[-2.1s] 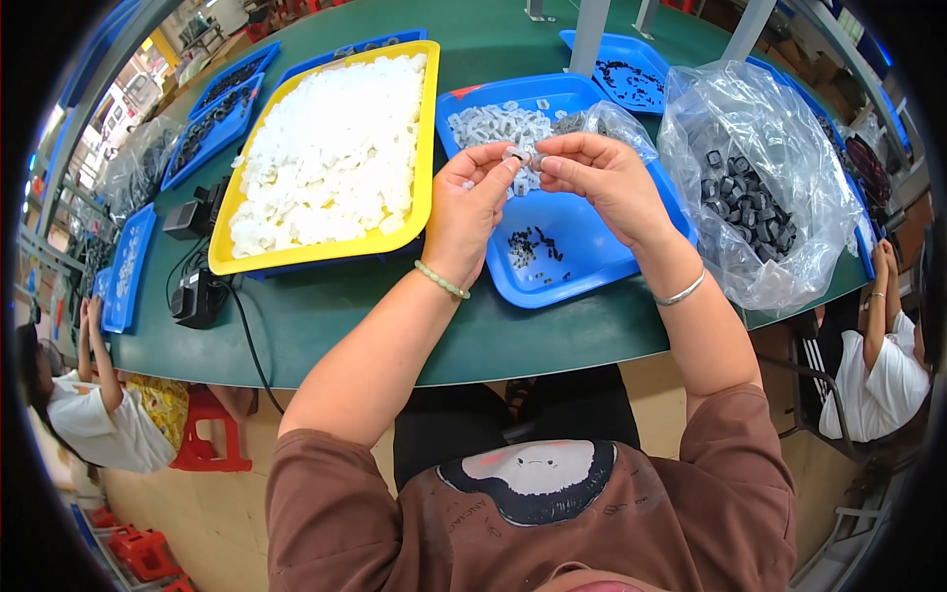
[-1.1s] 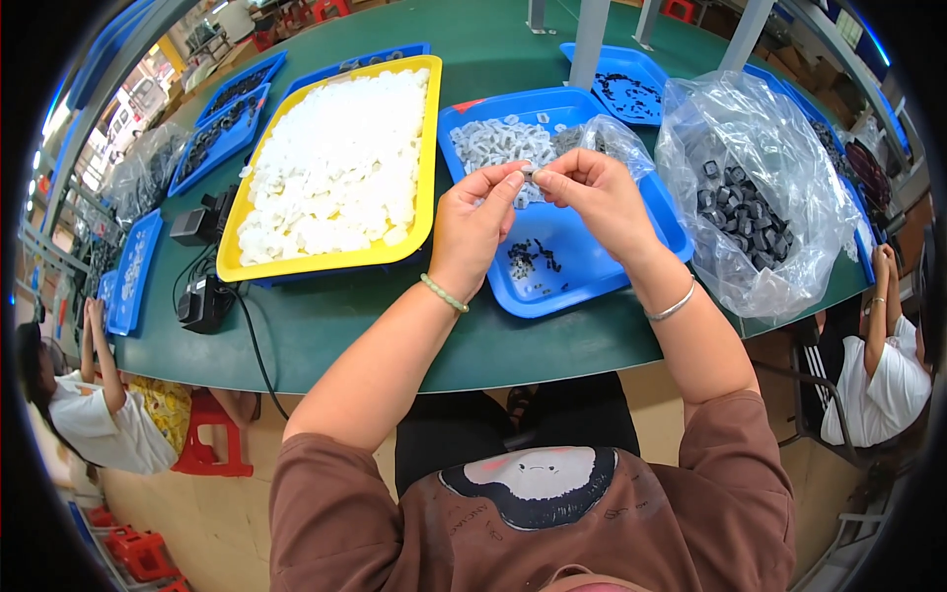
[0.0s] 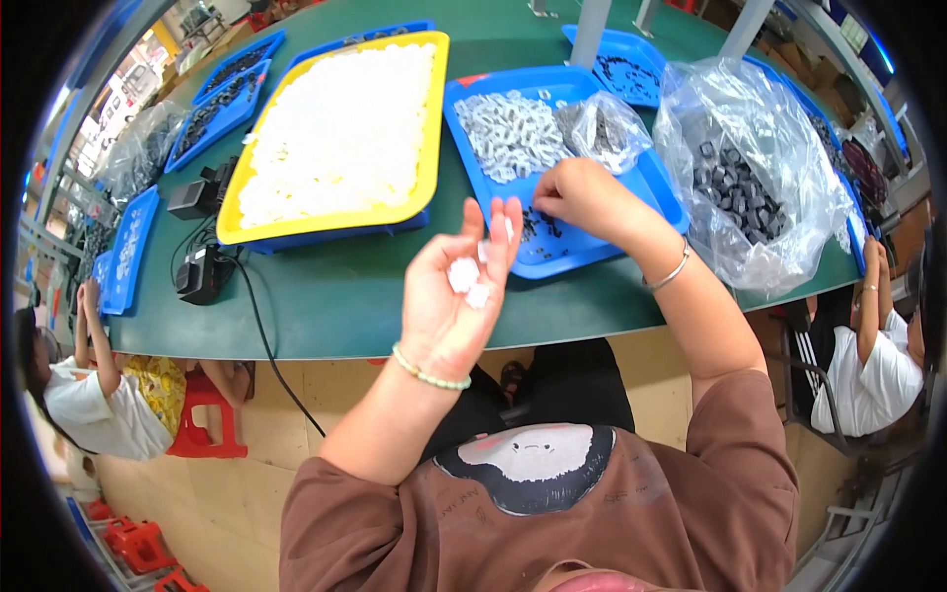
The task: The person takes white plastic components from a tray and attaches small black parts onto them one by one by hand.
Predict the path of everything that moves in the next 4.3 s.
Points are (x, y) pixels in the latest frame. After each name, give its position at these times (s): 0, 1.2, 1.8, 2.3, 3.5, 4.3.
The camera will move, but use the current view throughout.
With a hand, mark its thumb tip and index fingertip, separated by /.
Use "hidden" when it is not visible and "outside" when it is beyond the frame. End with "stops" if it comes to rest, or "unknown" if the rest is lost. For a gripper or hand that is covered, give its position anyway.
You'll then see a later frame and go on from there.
white plastic component: (506, 228) (518, 162) (528, 163) stops
left hand: (476, 235)/(481, 206) (514, 160)/(532, 141) (514, 158)/(527, 156) (514, 162)/(531, 165) (530, 171)/(527, 168) (527, 171)/(523, 166)
right hand: (543, 207)/(543, 203) (562, 153)/(567, 151) (545, 166)/(537, 157) (545, 164)/(543, 156) (543, 166)/(553, 152) (542, 164)/(544, 156)

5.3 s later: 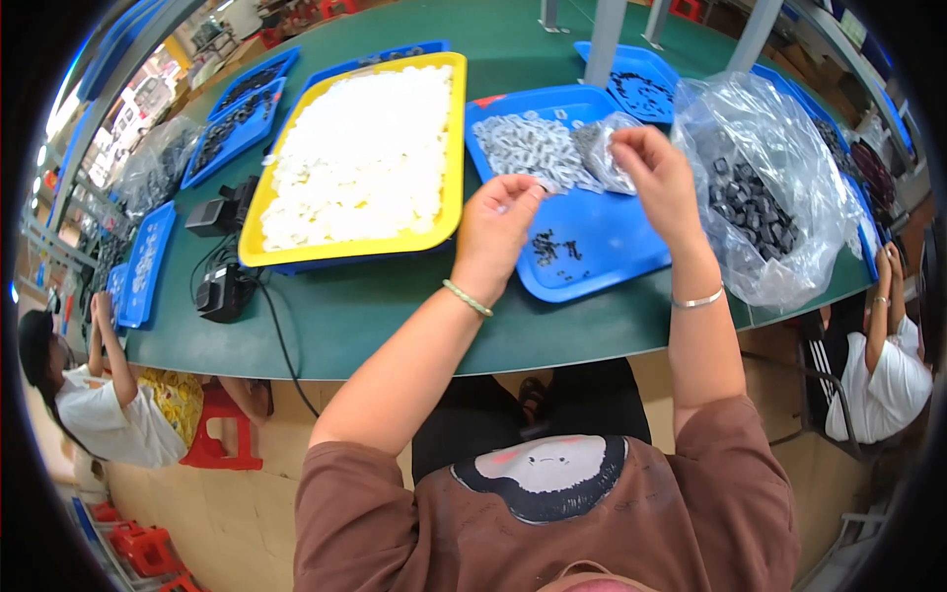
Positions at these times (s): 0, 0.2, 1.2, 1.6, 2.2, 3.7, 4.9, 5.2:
left hand: (540, 191)/(539, 185) (542, 194)/(541, 186) (535, 188)/(529, 178) (533, 184)/(528, 175) (527, 185)/(539, 181) (513, 199)/(531, 178) (528, 186)/(523, 180) (533, 186)/(530, 180)
right hand: (616, 156)/(612, 147) (648, 153)/(644, 145) (573, 177)/(564, 175) (551, 186)/(552, 190) (556, 185)/(559, 190) (546, 197)/(537, 190) (574, 239)/(565, 231) (570, 200)/(562, 197)

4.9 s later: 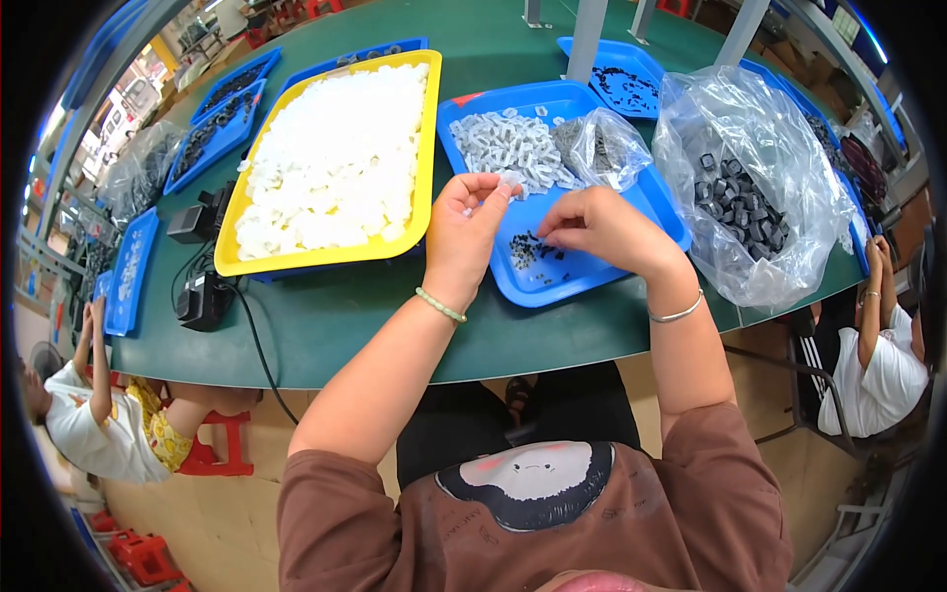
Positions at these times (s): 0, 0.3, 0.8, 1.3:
right hand: (556, 240)/(546, 231) (551, 200)/(542, 196) (548, 193)/(543, 180) (540, 191)/(538, 182)

